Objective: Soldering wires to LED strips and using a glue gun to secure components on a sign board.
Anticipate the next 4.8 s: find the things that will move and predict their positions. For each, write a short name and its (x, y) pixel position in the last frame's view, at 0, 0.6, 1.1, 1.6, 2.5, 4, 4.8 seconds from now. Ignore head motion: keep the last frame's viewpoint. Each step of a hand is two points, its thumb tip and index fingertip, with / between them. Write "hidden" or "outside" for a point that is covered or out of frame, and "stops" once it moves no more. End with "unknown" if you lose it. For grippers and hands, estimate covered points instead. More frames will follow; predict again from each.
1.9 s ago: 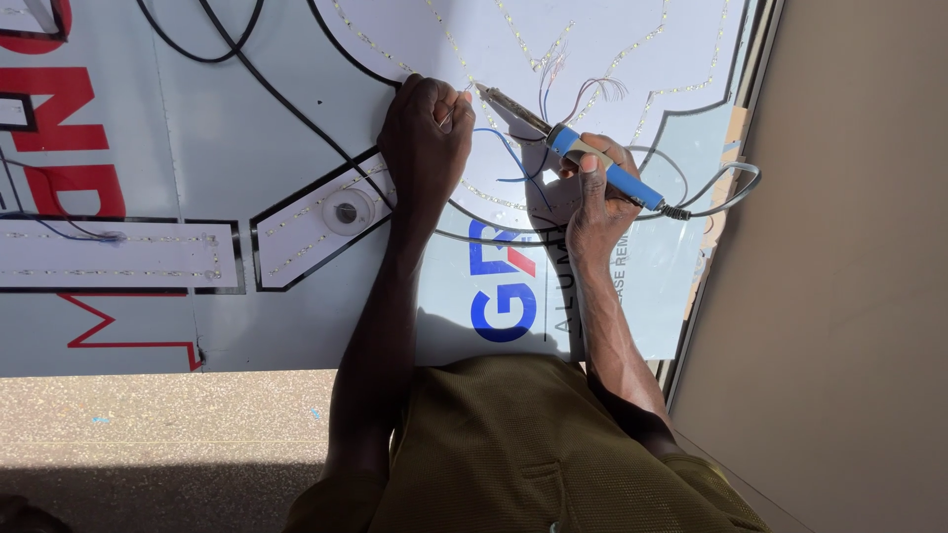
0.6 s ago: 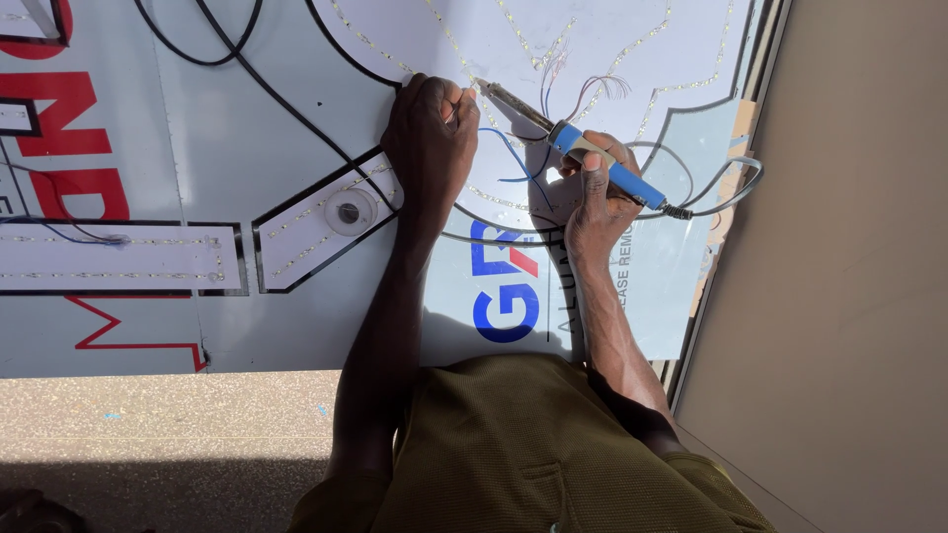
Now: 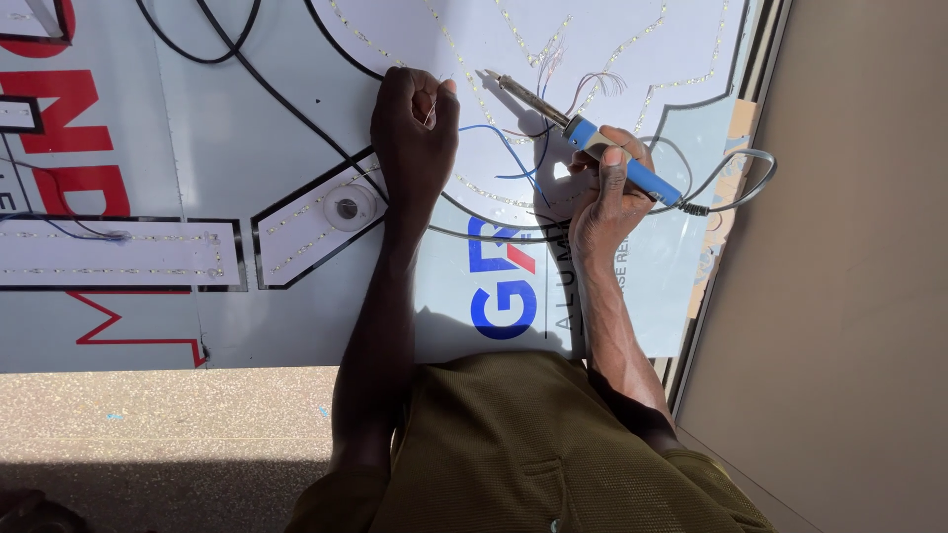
blue-handled soldering iron: (590, 141) (653, 169) (651, 171) (585, 196) (582, 171) (544, 163) (544, 164)
thin blue wire: (512, 152) (511, 150) (516, 177) (524, 217) (352, 42) (357, 35) (361, 35)
left hand: (445, 84)/(437, 106) (433, 130)/(444, 109) (488, 178)/(485, 176) (505, 224)/(508, 209) (447, 56)/(461, 66) (445, 71)/(464, 74) (445, 69)/(467, 74)
right hand: (616, 153)/(605, 136) (689, 188)/(669, 167) (639, 223)/(651, 188) (538, 231)/(553, 241) (588, 217)/(597, 166) (559, 193)/(564, 170) (561, 196)/(563, 174)

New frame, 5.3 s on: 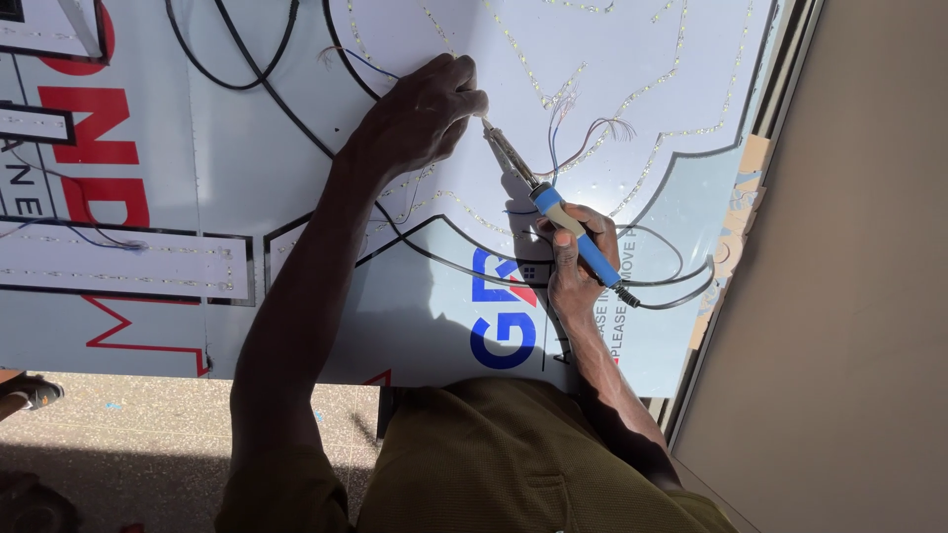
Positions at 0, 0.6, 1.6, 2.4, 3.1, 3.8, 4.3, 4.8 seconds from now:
blue-handled soldering iron: (550, 201) (559, 203) (565, 205) (593, 205) (622, 203) (598, 205) (608, 209) (569, 212)
thin blue wire: (379, 68) (367, 83) (380, 78) (394, 47) (405, 86) stops
thin brown wire: (587, 138) (587, 138) (587, 138) (587, 138) (534, 159) (422, 129) (487, 98) (475, 109)
left hand: (456, 108)/(475, 113) (461, 111)/(471, 119) (456, 116)/(472, 124) (454, 104)/(460, 103) (472, 163)/(486, 163) (381, 123)/(380, 119) (469, 90)/(482, 107) (454, 91)/(475, 115)
right hand: (564, 236)/(568, 213) (575, 235)/(579, 214) (586, 236)/(587, 222) (618, 244)/(614, 217) (646, 248)/(640, 218) (622, 246)/(621, 220) (625, 253)/(626, 220) (590, 246)/(587, 222)

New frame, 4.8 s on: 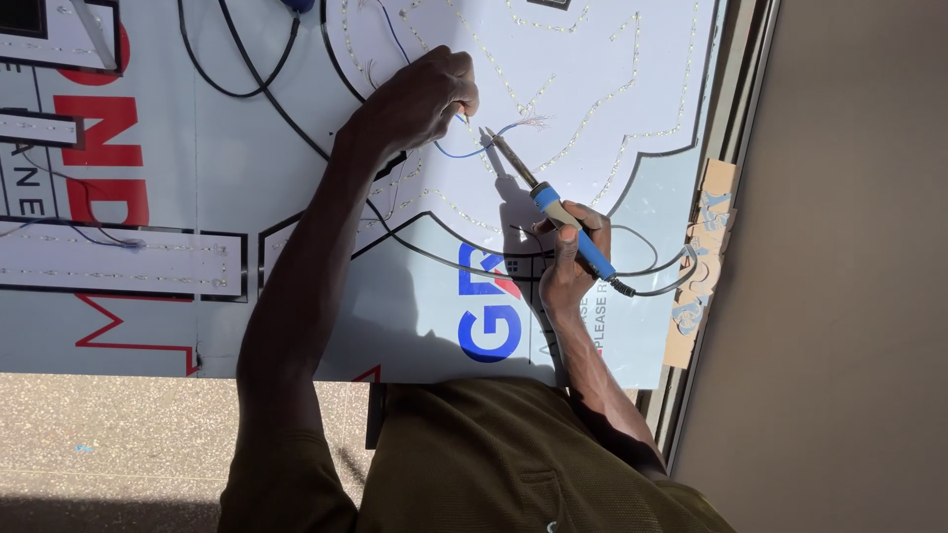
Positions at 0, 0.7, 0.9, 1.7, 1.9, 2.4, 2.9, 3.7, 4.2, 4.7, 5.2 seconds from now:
blue-handled soldering iron: (548, 200) (528, 192) (527, 191) (528, 192) (528, 191) (527, 191) (530, 193) (547, 196) (573, 197) (583, 218) (570, 249)
thin brown wire: (461, 116) (458, 109) (457, 109) (458, 111) (460, 112) (460, 114) (464, 118) (466, 120) (457, 112) (420, 93) (420, 93)
left hand: (441, 99)/(460, 120) (439, 101)/(450, 122) (440, 103)/(452, 122) (436, 104)/(451, 122) (439, 104)/(452, 122) (443, 106)/(455, 121) (446, 111)/(453, 122) (446, 113)/(452, 121) (445, 106)/(455, 102) (419, 192)/(420, 186) (374, 260)/(391, 254)
right hand: (569, 228)/(566, 210) (543, 223)/(546, 200) (542, 223)/(545, 199) (542, 224)/(545, 198) (543, 225)/(545, 199) (542, 226)/(544, 200) (545, 226)/(548, 202) (564, 227)/(567, 205) (594, 233)/(593, 206) (620, 257)/(612, 231) (572, 296)/(573, 267)

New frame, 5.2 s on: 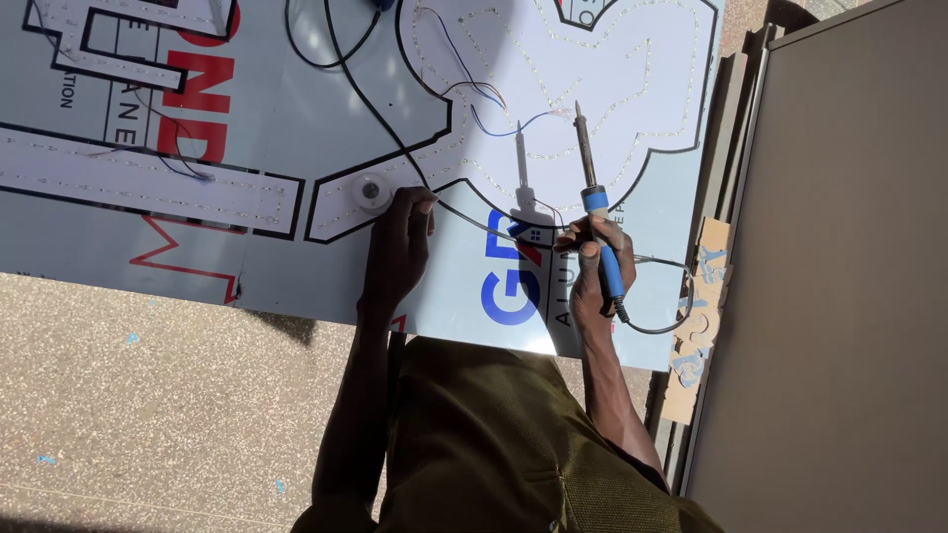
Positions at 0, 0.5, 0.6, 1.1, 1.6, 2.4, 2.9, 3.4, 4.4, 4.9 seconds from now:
blue-handled soldering iron: (595, 203) (589, 237) (596, 245) (655, 309) (668, 307) (627, 267) (611, 271) (608, 282) (608, 244) (648, 232)
white spool of solder wire: (372, 191) (372, 191) (372, 191) (372, 191) (372, 191) (372, 191) (372, 191) (372, 191) (366, 204) (364, 210)
left hand: (421, 203)/(434, 205) (391, 248)/(390, 253) (391, 246)/(391, 254) (397, 243)/(400, 265) (397, 235)/(395, 254) (394, 228)/(396, 253) (379, 243)/(382, 258) (394, 248)/(402, 246) (387, 204)/(392, 206) (370, 170)/(384, 177)
right hand: (595, 244)/(596, 223) (597, 272)/(589, 251) (609, 287)/(601, 264) (682, 346)/(673, 314) (694, 338)/(683, 309) (645, 295)/(642, 277) (623, 300)/(619, 284) (617, 310)/(613, 293) (625, 272)/(627, 251) (664, 266)/(669, 243)

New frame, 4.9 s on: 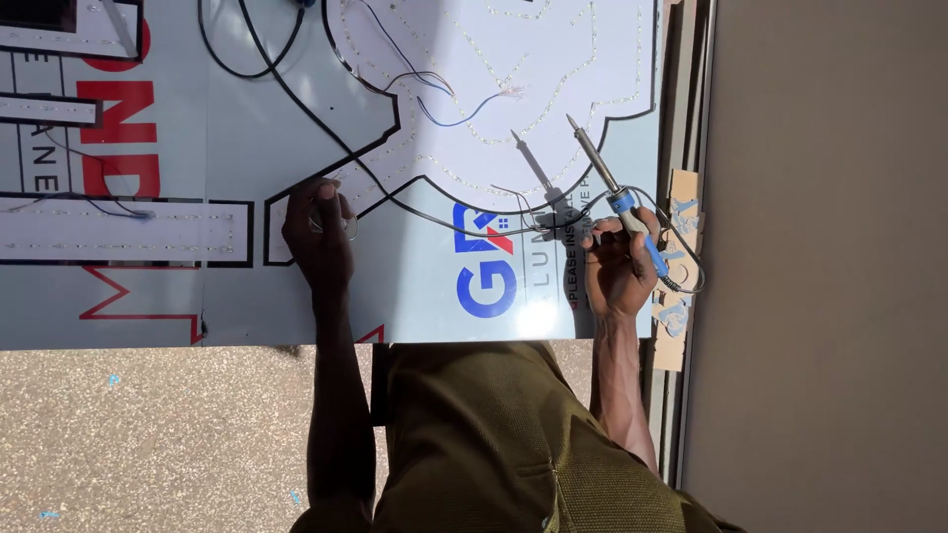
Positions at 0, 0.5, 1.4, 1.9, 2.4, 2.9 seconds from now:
blue-handled soldering iron: (622, 203) (622, 209) (629, 226) (615, 223) (598, 219) (590, 207)
white spool of solder wire: (329, 224) (366, 224) hidden hidden hidden hidden
left hand: (328, 183)/(344, 187) (379, 194)/(390, 204) (413, 215)/(424, 228) (471, 247)/(478, 247) (424, 241)/(428, 243) (421, 248)/(423, 249)
right hand: (642, 235)/(644, 211) (646, 237)/(643, 209) (654, 254)/(649, 227) (647, 255)/(638, 225) (630, 246)/(622, 221) (622, 233)/(614, 206)

